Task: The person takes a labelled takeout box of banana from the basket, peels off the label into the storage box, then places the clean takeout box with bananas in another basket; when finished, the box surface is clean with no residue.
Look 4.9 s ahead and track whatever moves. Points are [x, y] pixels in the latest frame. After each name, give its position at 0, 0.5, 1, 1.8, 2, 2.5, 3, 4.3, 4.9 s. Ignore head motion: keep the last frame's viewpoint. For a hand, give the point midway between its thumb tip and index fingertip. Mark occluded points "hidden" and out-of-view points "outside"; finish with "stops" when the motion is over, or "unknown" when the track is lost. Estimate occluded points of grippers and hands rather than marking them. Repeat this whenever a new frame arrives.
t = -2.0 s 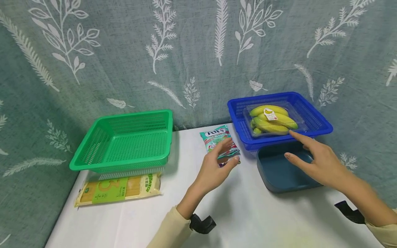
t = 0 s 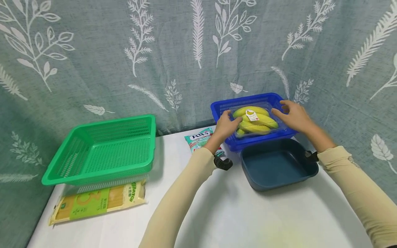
clear plastic box of bananas: [255, 121] [255, 120] [255, 120] [254, 121] [253, 121] [254, 120] [252, 120] [254, 103] [241, 103]
white banana label sticker: [252, 116] [252, 116] [252, 115] [251, 115] [252, 115] [251, 115] [248, 114] [251, 97] [238, 96]
left hand: [230, 113] [229, 113] [229, 110] [214, 116] [214, 115] [213, 115] [213, 115] [207, 100] [208, 93]

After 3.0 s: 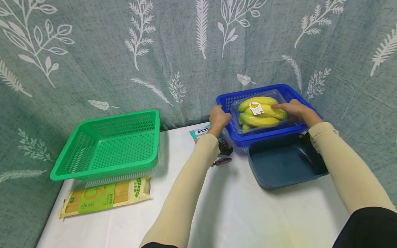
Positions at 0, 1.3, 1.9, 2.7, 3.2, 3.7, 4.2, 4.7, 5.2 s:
clear plastic box of bananas: [261, 114] [262, 97] [248, 97] [235, 102] [225, 104] [213, 112] [201, 132] [195, 150] [192, 169]
white banana label sticker: [256, 108] [259, 90] [245, 89] [232, 96] [221, 98] [208, 108] [196, 128] [190, 146] [187, 166]
left hand: [218, 110] [212, 93] [212, 86] [205, 94] [194, 96] [180, 104] [167, 124] [161, 141] [158, 162]
right hand: [273, 106] [274, 90] [261, 88] [250, 93] [241, 98] [232, 105] [221, 123] [216, 137] [213, 157]

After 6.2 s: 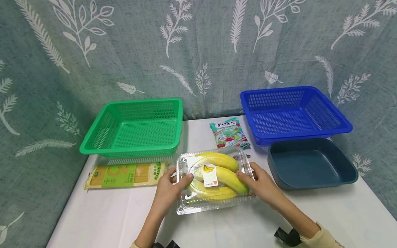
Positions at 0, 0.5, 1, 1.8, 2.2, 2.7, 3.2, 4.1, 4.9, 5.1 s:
white banana label sticker: [210, 176] [212, 180] [212, 180] [212, 180] [211, 180] [213, 181] [213, 180] [213, 182] stops
right hand: [233, 170] [234, 176] [238, 169] [224, 167] [212, 166] [203, 166] [202, 170] [207, 172] [208, 175] [208, 176]

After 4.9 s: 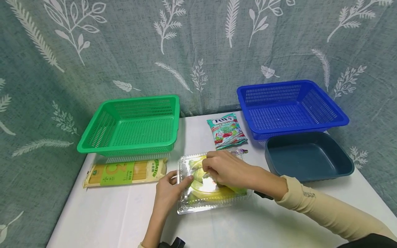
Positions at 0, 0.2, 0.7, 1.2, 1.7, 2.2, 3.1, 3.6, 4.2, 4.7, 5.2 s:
white banana label sticker: [209, 180] [209, 179] [209, 181] [211, 182] [216, 182] [222, 177] [257, 162] [282, 160] [308, 156] [311, 154] [308, 153]
left hand: [182, 173] [183, 173] [182, 173] [182, 173] [182, 173] [182, 173] [198, 157] [254, 160] [272, 155] [268, 155] [267, 154]
right hand: [204, 171] [204, 172] [204, 174] [206, 176] [209, 178] [218, 168] [252, 154] [277, 151] [305, 147] [306, 144] [302, 144]

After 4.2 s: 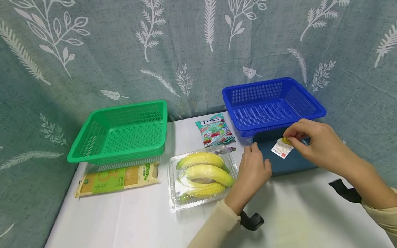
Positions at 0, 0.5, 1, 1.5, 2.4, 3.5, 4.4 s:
white banana label sticker: [283, 147] [286, 145] [286, 145] [282, 147] [274, 154] [270, 148] [268, 149]
left hand: [255, 150] [252, 150] [252, 149] [251, 149] [251, 149] [249, 148] [230, 126]
right hand: [281, 139] [283, 137] [280, 137] [276, 139] [266, 148] [259, 143] [248, 134]

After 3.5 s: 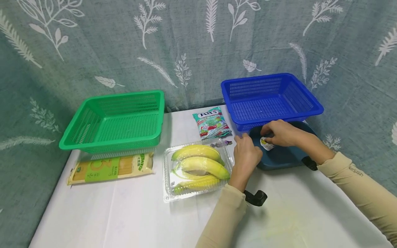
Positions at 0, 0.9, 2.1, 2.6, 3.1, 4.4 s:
left hand: [246, 143] [228, 120] [156, 139] [158, 153] [162, 160] [164, 161]
right hand: [256, 138] [246, 129] [225, 132] [219, 140] [217, 150] [218, 151]

